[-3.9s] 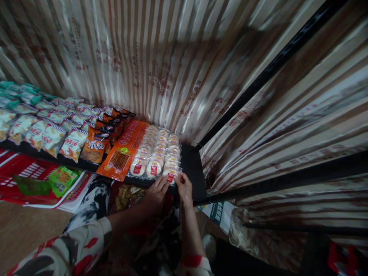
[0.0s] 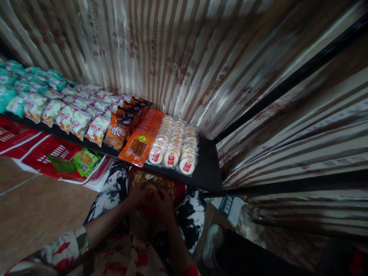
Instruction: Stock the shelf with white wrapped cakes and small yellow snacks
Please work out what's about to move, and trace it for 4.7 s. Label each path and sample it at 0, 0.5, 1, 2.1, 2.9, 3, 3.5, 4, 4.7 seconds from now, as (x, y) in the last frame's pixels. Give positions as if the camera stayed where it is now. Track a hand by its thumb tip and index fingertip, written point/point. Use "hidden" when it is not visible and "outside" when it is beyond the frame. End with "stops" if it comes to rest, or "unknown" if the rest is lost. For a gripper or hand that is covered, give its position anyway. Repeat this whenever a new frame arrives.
white wrapped round cake with red label: hidden (167, 172) (169, 163) (171, 163) (171, 163) (172, 163) hidden hidden (174, 169)
left hand: (150, 189)/(150, 183) (158, 185)/(166, 177) (163, 177)/(169, 168) (165, 175)/(169, 167) (170, 179)/(175, 172) (169, 179)/(174, 172) (155, 163)/(159, 153) (158, 162)/(163, 151) (163, 117)/(166, 117)
right hand: (156, 190)/(154, 189) (175, 171)/(175, 171) (176, 162)/(177, 161) (174, 169)/(174, 161) (172, 168)/(175, 163) (172, 168)/(174, 163) (162, 151)/(164, 141) (164, 148)/(165, 140) (181, 119)/(177, 117)

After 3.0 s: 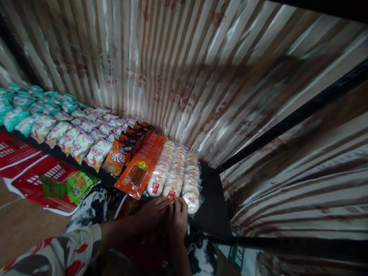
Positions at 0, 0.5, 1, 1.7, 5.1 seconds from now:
white wrapped round cake with red label: (171, 195) hidden hidden (172, 205) (172, 205)
left hand: (167, 220)/(173, 211) (152, 197)/(157, 185) (156, 195)/(162, 182) (164, 144)/(167, 143) (168, 145)/(167, 146)
right hand: (171, 205)/(174, 198) (161, 182)/(164, 171) (163, 179)/(164, 169) (181, 147)/(177, 144) unknown

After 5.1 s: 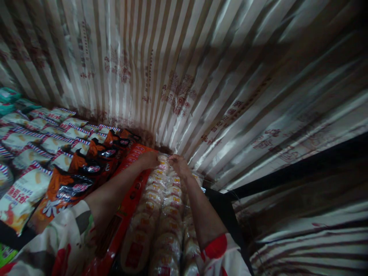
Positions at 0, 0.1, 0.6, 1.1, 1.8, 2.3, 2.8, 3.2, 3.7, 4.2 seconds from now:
left hand: (159, 162)/(157, 163) (157, 166)/(157, 167) (157, 162)/(159, 163) (154, 163)/(153, 166) (153, 169)/(155, 169) (151, 166)/(150, 167) (148, 176)/(150, 177) (152, 173)/(153, 174) (145, 181)/(146, 184) (147, 178)/(149, 180)

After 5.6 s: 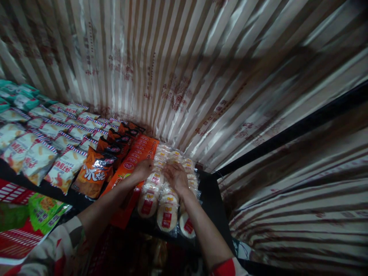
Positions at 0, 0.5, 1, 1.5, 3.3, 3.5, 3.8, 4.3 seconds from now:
left hand: (152, 168)/(153, 169) (146, 173)/(147, 172) (148, 175)/(150, 177) (148, 172)/(149, 173) unknown
right hand: (165, 172)/(163, 171) (165, 173)/(162, 174) (164, 173)/(162, 172) (162, 177)/(160, 178) (161, 182)/(160, 182) (183, 160)/(179, 157) (185, 154)/(182, 152) (182, 152)/(180, 152)

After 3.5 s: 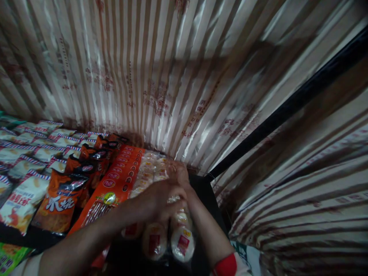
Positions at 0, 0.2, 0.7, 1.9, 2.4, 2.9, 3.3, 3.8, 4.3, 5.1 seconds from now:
right hand: (169, 167)/(165, 165) (172, 160)/(169, 158) (170, 158)/(167, 158) (172, 161)/(170, 161) (167, 167)/(167, 167) (170, 166)/(168, 166) (170, 166)/(170, 165) (167, 174)/(165, 175) (168, 171)/(168, 171) (165, 182)/(162, 181)

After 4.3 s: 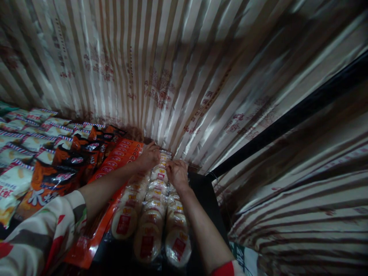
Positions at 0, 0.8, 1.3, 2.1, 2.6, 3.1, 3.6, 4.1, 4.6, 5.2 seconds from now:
left hand: (158, 161)/(159, 160) (156, 163)/(157, 164) (156, 163)/(157, 164) (155, 169)/(155, 170) (156, 168)/(156, 170) (155, 169)/(157, 170) (153, 179)/(154, 177) (153, 178)/(154, 180) (154, 177)/(154, 178) (150, 190)/(153, 184)
right hand: (167, 167)/(167, 167) (163, 178)/(159, 177) (163, 174)/(160, 172) (165, 172)/(163, 171) (163, 186)/(161, 186) (164, 183)/(163, 186) (165, 180)/(164, 182) (161, 196)/(160, 194) (163, 193)/(162, 192) (165, 187)/(164, 182)

